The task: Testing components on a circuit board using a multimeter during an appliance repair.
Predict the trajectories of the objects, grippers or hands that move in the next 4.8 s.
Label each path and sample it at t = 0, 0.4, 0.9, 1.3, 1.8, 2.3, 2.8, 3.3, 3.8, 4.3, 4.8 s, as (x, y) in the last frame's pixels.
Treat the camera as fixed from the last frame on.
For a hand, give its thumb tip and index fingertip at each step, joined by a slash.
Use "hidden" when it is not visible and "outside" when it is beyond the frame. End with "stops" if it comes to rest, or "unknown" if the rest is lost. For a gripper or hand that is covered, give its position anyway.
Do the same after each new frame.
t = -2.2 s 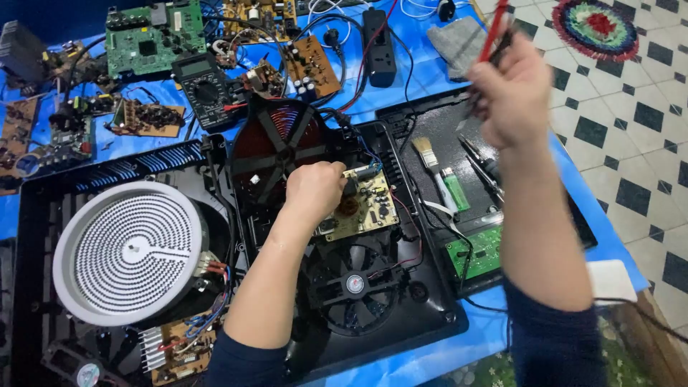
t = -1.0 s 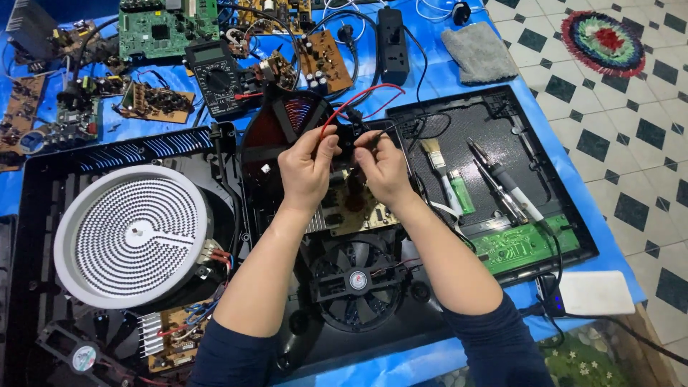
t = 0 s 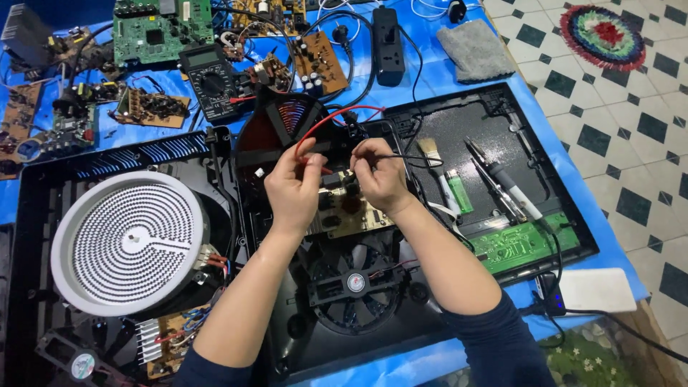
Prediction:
black multimeter probe: (359, 163) (356, 170) (354, 169) (353, 171) (354, 169) (357, 171) (356, 173) (356, 173) (357, 168) (356, 169) (351, 178)
left hand: (315, 155)/(315, 139) (318, 166)/(321, 160) (325, 169)/(329, 165) stops
right hand: (359, 157)/(355, 156) (347, 167)/(340, 166) (345, 165)/(340, 169) (343, 165)/(340, 172) (343, 162)/(337, 168) (349, 167)/(341, 169) (346, 171)/(341, 176) (345, 170)/(340, 175) (349, 165)/(343, 167) (346, 167)/(339, 167) (341, 174)/(334, 177)

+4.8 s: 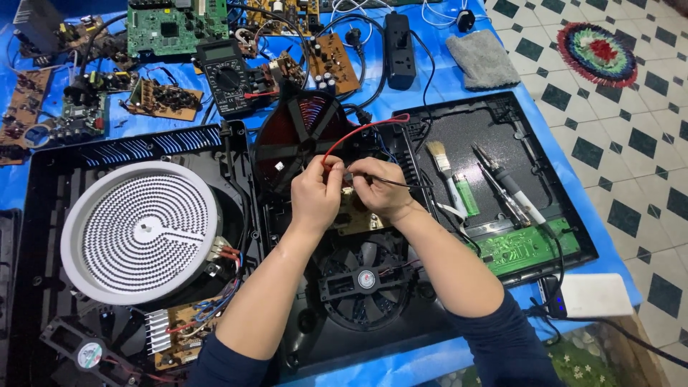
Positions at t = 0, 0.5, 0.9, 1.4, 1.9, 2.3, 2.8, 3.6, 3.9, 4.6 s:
red multimeter probe: (328, 167) (329, 167) (329, 167) (329, 167) (328, 166) (328, 164) (330, 166) (330, 166) (330, 166) (341, 140)
black multimeter probe: (365, 176) (366, 177) (365, 177) (365, 177) (366, 175) (364, 167) (367, 164) (368, 162) (368, 162) (394, 145)
left hand: (338, 166)/(342, 165) (338, 165)/(342, 166) (338, 165)/(343, 166) (336, 166)/(341, 167) (337, 166)/(342, 167) (337, 165)/(342, 164) (341, 167)/(343, 165) (339, 166)/(343, 166) (341, 167)/(344, 166) (343, 139)/(343, 123)
right hand: (355, 171)/(349, 174) (353, 169)/(349, 172) (352, 170)/(347, 171) (353, 171)/(347, 173) (354, 170)/(347, 171) (352, 167)/(346, 162) (357, 166)/(351, 161) (359, 162)/(353, 159) (358, 163)/(352, 161) (391, 142)/(389, 138)

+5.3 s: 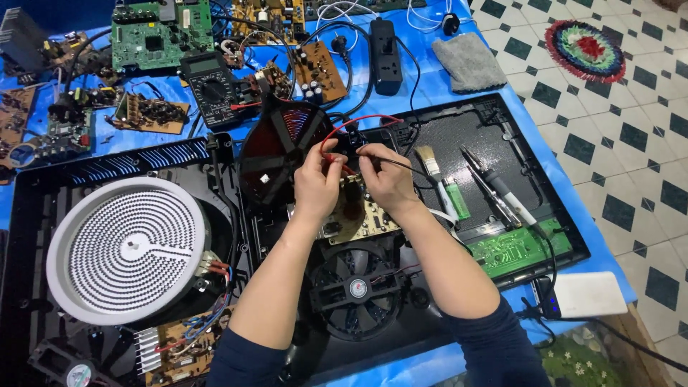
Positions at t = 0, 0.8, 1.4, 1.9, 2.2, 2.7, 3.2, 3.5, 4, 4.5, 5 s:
red multimeter probe: (333, 160) (333, 161) (337, 164) (343, 165) (342, 165) (351, 170) (351, 170) (351, 169) (341, 164) (342, 165) (347, 167)
left hand: (338, 160)/(336, 141) (335, 160)/(333, 141) (347, 167)/(344, 145) (350, 169)/(349, 148) (349, 168)/(349, 148) (359, 175)/(361, 156) (359, 175)/(360, 156) (358, 173)/(360, 157) (349, 167)/(349, 153) (351, 168)/(350, 154) (355, 169)/(355, 156)
right hand: (362, 155)/(359, 153) (361, 153)/(357, 153) (374, 150)/(368, 147) (368, 154)/(360, 154) (374, 153)/(364, 149) (370, 152)/(364, 149) (372, 152)/(365, 149) (372, 152)/(365, 149) (376, 151)/(366, 149) (371, 152)/(361, 152) (370, 153)/(361, 150)

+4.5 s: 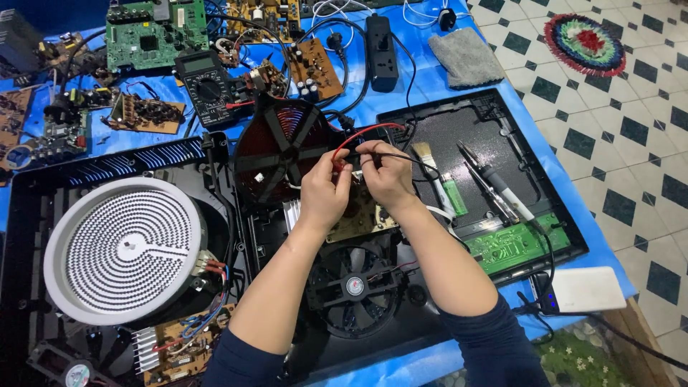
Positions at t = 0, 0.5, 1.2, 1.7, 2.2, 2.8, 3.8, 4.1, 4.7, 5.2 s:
red multimeter probe: (339, 163) (343, 165) (358, 172) stops
black multimeter probe: (372, 156) (373, 156) (407, 192) (406, 196) (403, 197) (403, 193) (401, 199) (401, 200) (407, 193) (410, 193)
left hand: (348, 166)/(347, 152) (351, 167)/(351, 154) (364, 175)/(365, 158) (365, 173)/(365, 158) (364, 174)/(363, 156) (363, 172)/(361, 153) (360, 173)/(361, 154) (360, 174)/(361, 156) (364, 175)/(362, 157) (367, 176)/(366, 159)
right hand: (367, 150)/(357, 150) (367, 151)/(357, 148) (396, 192)/(400, 188) (390, 194)/(391, 190) (386, 196)/(386, 191) (393, 194)/(390, 186) (386, 198)/(384, 191) (385, 198)/(383, 192) (396, 191)/(395, 186) (400, 190)/(396, 186)

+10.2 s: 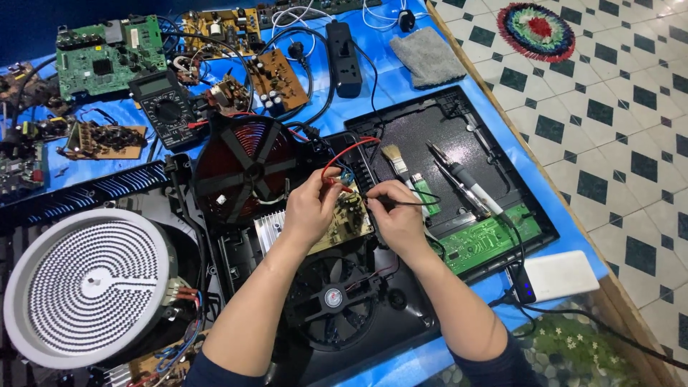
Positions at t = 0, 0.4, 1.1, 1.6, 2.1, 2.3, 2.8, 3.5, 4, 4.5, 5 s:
black multimeter probe: (385, 201) (384, 200) (389, 196) (384, 199) (393, 197) (394, 196) (395, 195) (393, 193) (393, 193) (386, 200) (372, 215)
left hand: (338, 185)/(338, 171) (343, 190)/(343, 176) (336, 183)/(340, 173) (335, 182)/(339, 172) (334, 182)/(338, 171) (336, 182)/(339, 171) (336, 181)/(339, 172) (337, 182)/(339, 173) (338, 182)/(339, 173) (326, 178)/(330, 172) (342, 188)/(340, 181)
right hand: (372, 197)/(368, 195) (371, 198)/(369, 196) (375, 194)/(373, 190) (370, 196)/(369, 194) (377, 192)/(374, 193) (381, 191)/(376, 191) (380, 189)/(377, 189) (378, 191)/(376, 187) (380, 192)/(377, 187) (375, 196)/(376, 189) (354, 210)/(353, 205)

